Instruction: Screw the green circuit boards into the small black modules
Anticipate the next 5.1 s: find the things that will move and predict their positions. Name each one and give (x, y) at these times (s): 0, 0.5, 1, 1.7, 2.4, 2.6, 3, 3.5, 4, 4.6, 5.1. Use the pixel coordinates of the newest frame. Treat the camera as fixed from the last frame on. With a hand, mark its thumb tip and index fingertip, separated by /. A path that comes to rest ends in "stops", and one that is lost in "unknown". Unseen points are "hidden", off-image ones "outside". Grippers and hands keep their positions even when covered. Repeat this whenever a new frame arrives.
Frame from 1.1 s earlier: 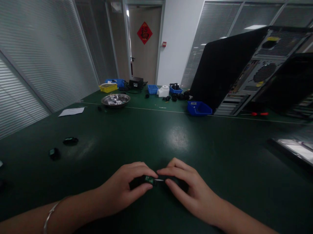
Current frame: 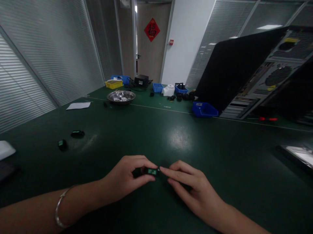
left hand: (154, 178)/(158, 170) (154, 180)/(159, 172) (155, 181)/(160, 173) (155, 179)/(162, 173) (156, 179)/(162, 173) (156, 180)/(162, 173) (156, 179)/(163, 173) (154, 177)/(159, 167) (154, 176)/(162, 167) (155, 180)/(163, 166) (155, 175)/(153, 165)
right hand: (172, 180)/(158, 169) (170, 183)/(156, 171) (170, 182)/(157, 173) (171, 182)/(157, 173) (169, 182)/(158, 173) (169, 182)/(157, 174) (169, 182)/(157, 173) (168, 180)/(158, 170) (167, 186)/(155, 176) (167, 184)/(156, 174) (172, 177)/(160, 167)

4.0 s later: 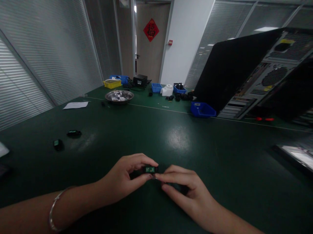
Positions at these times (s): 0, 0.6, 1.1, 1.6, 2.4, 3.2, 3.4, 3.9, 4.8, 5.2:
green-handled screwdriver: (173, 186) (173, 184) (176, 178) stops
small green circuit board: (150, 170) (152, 176) (151, 170) (150, 168) (152, 166) (151, 168) (151, 168) (153, 168) (154, 170) (154, 167)
left hand: (151, 177)/(159, 167) (152, 180)/(160, 166) (152, 175)/(150, 166) (152, 176)/(155, 165) (152, 170)/(157, 164) (152, 171)/(155, 165) (152, 170)/(155, 165) (152, 170)/(156, 165) (153, 172)/(157, 166) (152, 168)/(156, 163)
right hand: (163, 187)/(152, 177) (164, 184)/(152, 174) (169, 178)/(157, 168) (168, 180)/(156, 171) (167, 177)/(155, 167) stops

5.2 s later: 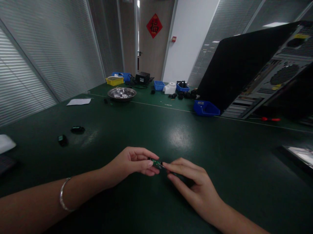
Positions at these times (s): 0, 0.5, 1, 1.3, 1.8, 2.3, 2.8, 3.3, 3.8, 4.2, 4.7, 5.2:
green-handled screwdriver: (179, 176) (176, 179) (175, 180) (176, 179) (176, 181) (175, 184) (175, 184) (189, 167) (177, 172) (179, 172) (185, 170) (186, 169)
small black module: (156, 163) (153, 162) (153, 163) (152, 161) (154, 165) (153, 168) (152, 168) (152, 169) (153, 170) (156, 169) (155, 170) (156, 164)
small green circuit board: (157, 164) (153, 162) (154, 163) (154, 163) (155, 166) (155, 168) (155, 167) (167, 166) (168, 167) (169, 167) (170, 168) hidden
left hand: (156, 165)/(159, 160) (156, 173)/(152, 155) (153, 162)/(156, 155) (153, 173)/(156, 156) (155, 182)/(156, 159) (158, 187)/(151, 163) (158, 183)/(151, 165) (157, 185)/(152, 166) (158, 189)/(154, 167) (159, 185)/(160, 163) (159, 192)/(164, 165) (158, 165)/(161, 158)
right hand: (171, 176)/(161, 164) (169, 181)/(158, 170) (169, 182)/(158, 171) (169, 179)/(158, 168) (169, 181)/(157, 171) (168, 183)/(155, 174) (167, 181)/(154, 173) (178, 163)/(172, 153) (173, 173)/(167, 171) (176, 172)/(169, 171) (169, 172)/(166, 166) (170, 169)/(169, 166)

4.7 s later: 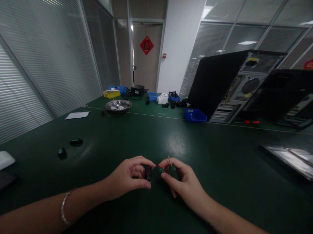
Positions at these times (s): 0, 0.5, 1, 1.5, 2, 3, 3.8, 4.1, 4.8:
green-handled screwdriver: (173, 170) (174, 169) (172, 173) (168, 178) (168, 188) (170, 189) (169, 184) stops
small black module: (148, 173) (149, 167) (154, 166) (154, 176) (154, 181) (94, 156) (74, 155) stops
small green circuit board: (161, 170) hidden hidden hidden hidden hidden (75, 154) stops
left hand: (152, 191)/(156, 168) (150, 167)/(154, 161) (153, 171)/(146, 168) (160, 193)/(163, 176) (163, 186)/(165, 179) (97, 156)/(98, 152) (65, 158)/(78, 151) (59, 153)/(86, 149) (65, 152)/(77, 155)
right hand: (160, 173)/(158, 169) (161, 170)/(161, 169) (159, 173)/(160, 171) (160, 178)/(158, 180) (165, 188)/(155, 188) (160, 188)/(153, 190) (158, 183)/(153, 186) stops

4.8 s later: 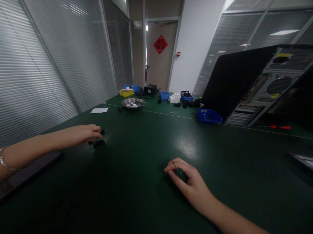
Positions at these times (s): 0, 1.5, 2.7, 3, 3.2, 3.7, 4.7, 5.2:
small black module: (99, 143) (99, 143) (99, 143) (99, 143) (99, 143) (99, 143) (93, 138) (93, 137)
small black module: (91, 142) hidden hidden hidden hidden hidden hidden (84, 138)
small green circuit board: (99, 141) (99, 141) (99, 141) (99, 141) (99, 141) (99, 141) (94, 137) (93, 136)
left hand: (95, 138)/(103, 141) (92, 139)/(103, 141) (93, 140)/(104, 142) (91, 139)/(105, 140) (92, 140)/(105, 140) (93, 145)/(97, 145) (96, 140)/(95, 135) (89, 138)/(88, 133)

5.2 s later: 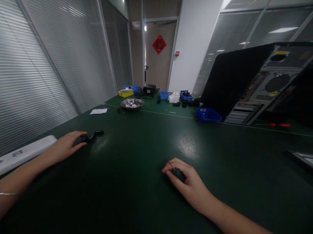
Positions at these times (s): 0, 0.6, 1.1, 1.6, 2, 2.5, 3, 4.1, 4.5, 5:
green-handled screwdriver: (177, 172) (179, 161) (179, 155) (177, 160) stops
small black module: (82, 139) (157, 148) (160, 151) (159, 150) (159, 150) (160, 152) (160, 152) (161, 150) (160, 150) (161, 153)
left hand: (87, 139)/(87, 134) (157, 152)/(163, 150) (161, 155)/(163, 150) (160, 154)/(161, 149) (160, 152)/(160, 149) (160, 155)/(161, 151) (160, 154)/(162, 149) (160, 152)/(164, 146) (159, 151)/(165, 148) (159, 153)/(166, 150)
right hand: (167, 171)/(163, 174) (173, 162)/(172, 153) (175, 157)/(172, 154) (172, 162)/(166, 153) (172, 161)/(165, 153) stops

